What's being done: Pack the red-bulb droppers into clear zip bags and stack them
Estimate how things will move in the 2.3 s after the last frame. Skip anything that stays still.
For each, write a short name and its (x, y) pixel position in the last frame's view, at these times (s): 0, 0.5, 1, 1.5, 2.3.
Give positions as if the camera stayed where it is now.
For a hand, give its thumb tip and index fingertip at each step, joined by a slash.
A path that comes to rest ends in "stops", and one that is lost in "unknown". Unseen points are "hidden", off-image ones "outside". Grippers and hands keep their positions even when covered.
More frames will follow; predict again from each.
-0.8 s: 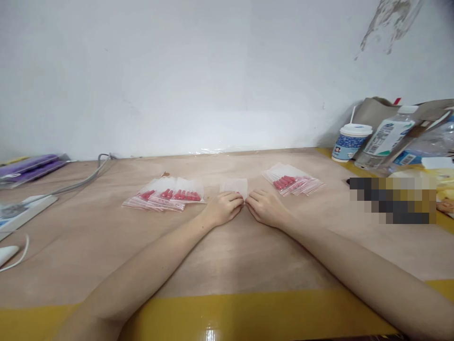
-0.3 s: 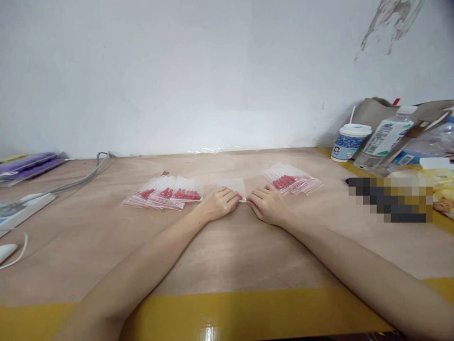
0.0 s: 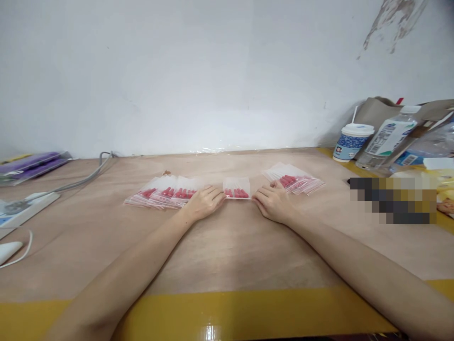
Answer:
clear zip bag of red-bulb droppers: (237, 189) (238, 190) (193, 189) stops
clear zip bag of red-bulb droppers: (284, 177) (281, 177) (258, 186) (245, 188) (237, 191)
left hand: (225, 197)/(223, 199) (225, 189)/(226, 190) (185, 193)/(184, 195) (212, 204)/(215, 195) (239, 210)/(242, 195)
right hand: (255, 196)/(257, 200) (264, 194)/(268, 179) (248, 200)/(252, 190) (261, 203)/(251, 189) (257, 199)/(259, 204)

